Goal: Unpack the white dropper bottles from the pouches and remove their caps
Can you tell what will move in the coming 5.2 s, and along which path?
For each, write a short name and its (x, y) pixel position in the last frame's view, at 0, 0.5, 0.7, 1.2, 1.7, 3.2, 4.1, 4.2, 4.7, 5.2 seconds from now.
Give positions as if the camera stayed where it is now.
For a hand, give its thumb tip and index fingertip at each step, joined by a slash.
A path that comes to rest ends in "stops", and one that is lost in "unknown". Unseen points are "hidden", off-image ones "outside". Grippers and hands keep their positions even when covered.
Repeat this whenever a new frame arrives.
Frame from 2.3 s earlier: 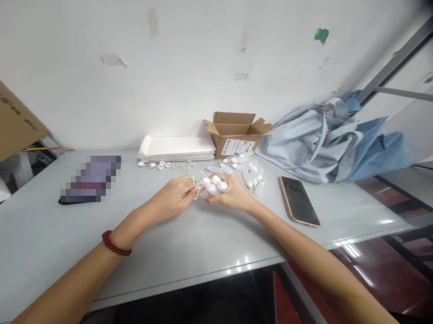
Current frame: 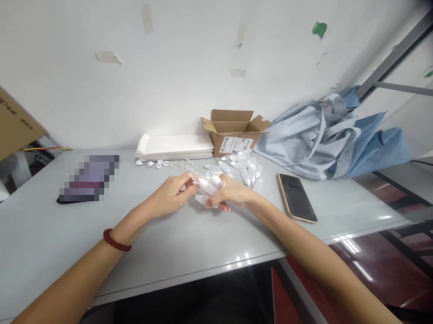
bunch of white dropper bottles: (208, 188) (211, 186) (211, 188) (210, 190) (209, 184) (211, 184) (210, 185) (211, 181) (212, 179) (209, 188)
handful of white caps: hidden hidden hidden hidden (178, 175) hidden (192, 192) (191, 190) (180, 184) hidden
left hand: (198, 186)/(197, 190) (202, 187)/(202, 188) (203, 185)/(200, 195) (200, 187)/(196, 198) (184, 174)/(176, 183) (202, 186)/(198, 195) (200, 190)/(193, 198) (199, 187)/(191, 195) (201, 183)/(200, 178) (206, 196)/(203, 198)
right hand: (207, 207)/(212, 203) (213, 204)/(219, 199) (212, 206)/(217, 202) (211, 207)/(213, 204) (217, 184)/(212, 178) (212, 187)/(211, 182) (212, 187)/(209, 181) (213, 185)/(211, 178) (213, 185)/(213, 183) (211, 193)/(209, 189)

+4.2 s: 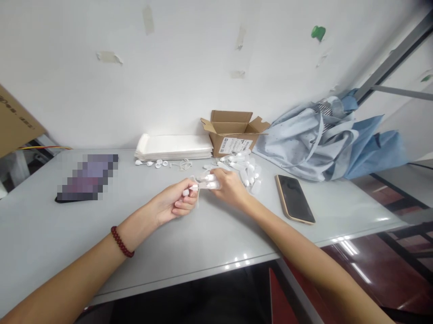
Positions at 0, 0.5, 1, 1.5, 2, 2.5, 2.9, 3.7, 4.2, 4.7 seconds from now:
bunch of white dropper bottles: (210, 182) (211, 180) (208, 189) (206, 187) (208, 188) (203, 184) (210, 178) (203, 187) (203, 191) (200, 192)
handful of white caps: (189, 190) (179, 184) hidden hidden hidden hidden (181, 198) (183, 187) stops
left hand: (197, 188)/(190, 195) (200, 183)/(199, 178) (205, 196)/(202, 198) (205, 193)/(206, 189) (207, 196)/(204, 196) (208, 187)/(203, 203) (195, 182)/(196, 193) (195, 187)/(198, 184) (198, 187)/(195, 196) (199, 187)/(194, 195)
right hand: (212, 185)/(210, 178) (212, 186)/(212, 184) (210, 193)/(208, 190) (212, 192)/(209, 188) (210, 193)/(208, 190) (210, 191)/(208, 182) (218, 181)/(213, 175) (208, 191)/(205, 184) (210, 195)/(206, 190) (208, 194)/(206, 190)

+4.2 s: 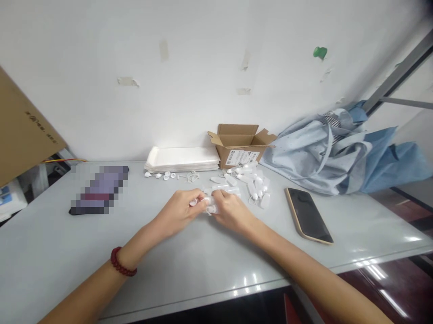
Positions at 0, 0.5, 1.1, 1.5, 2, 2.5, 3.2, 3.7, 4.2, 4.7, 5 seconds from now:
handful of white caps: (193, 202) (193, 201) hidden hidden hidden hidden (151, 183) (155, 183) (155, 184) (159, 179) (161, 177)
left hand: (206, 200)/(203, 210) (207, 201)/(202, 209) (205, 197)/(194, 210) (206, 197)/(192, 211) (201, 190)/(191, 203) unknown

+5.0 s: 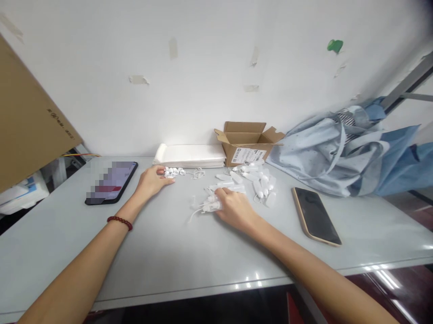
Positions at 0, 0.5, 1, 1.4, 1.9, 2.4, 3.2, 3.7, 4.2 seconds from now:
bunch of white dropper bottles: (212, 202) (220, 190) (223, 186) (217, 196) (214, 200) (213, 201) (212, 209) stops
thin white plastic seal strips: (195, 213) (206, 191) (217, 170) (188, 174) (203, 180) (200, 177) (203, 189) (187, 170) (196, 169)
left hand: (175, 180)/(166, 169) (173, 182)/(164, 170) (206, 184)/(207, 185) (193, 171)/(193, 178) (215, 189)/(213, 194) (210, 183)/(205, 196) (214, 193)/(209, 201) (192, 166)/(189, 174) (196, 166)/(196, 162)
right hand: (220, 206)/(218, 200) (216, 196)/(218, 192) (214, 196)/(217, 193) (208, 207)/(217, 203) (208, 211)/(209, 206) (207, 214)/(213, 210) (211, 224)/(217, 216) (214, 229)/(222, 219) (215, 227)/(223, 218)

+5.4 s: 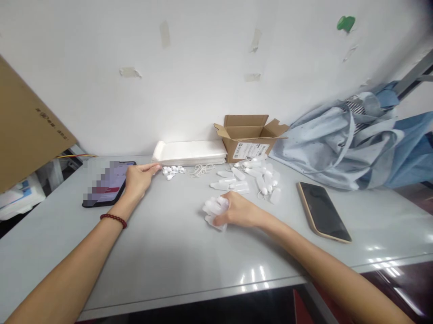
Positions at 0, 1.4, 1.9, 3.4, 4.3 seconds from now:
bunch of white dropper bottles: (216, 212) (249, 165) (244, 167) hidden hidden
left hand: (161, 167)/(160, 166) (178, 177)/(181, 176) (234, 203)/(223, 172) (239, 191)/(233, 169) (237, 191)/(232, 170)
right hand: (216, 225)/(226, 218) (243, 170)/(250, 168) (241, 171)/(245, 168) (280, 203)/(293, 207) (286, 183)/(272, 181)

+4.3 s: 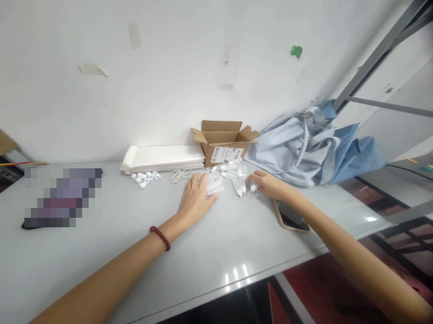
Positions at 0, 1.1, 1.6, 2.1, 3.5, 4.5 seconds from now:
bunch of white dropper bottles: (246, 185) (235, 175) (217, 168) (236, 165) (228, 198) (204, 194)
single translucent dropper bottle: hidden hidden hidden hidden (192, 192) (187, 203)
left hand: (214, 195)/(209, 175) (214, 194)/(209, 175) (213, 194)/(208, 174) (217, 186)/(210, 168) (197, 183)/(192, 190) (190, 192)/(192, 192)
right hand: (258, 184)/(247, 183) (238, 178)/(236, 176) (218, 176)/(220, 174) (230, 167)/(233, 166) (236, 217)/(229, 216) (192, 207)/(196, 198)

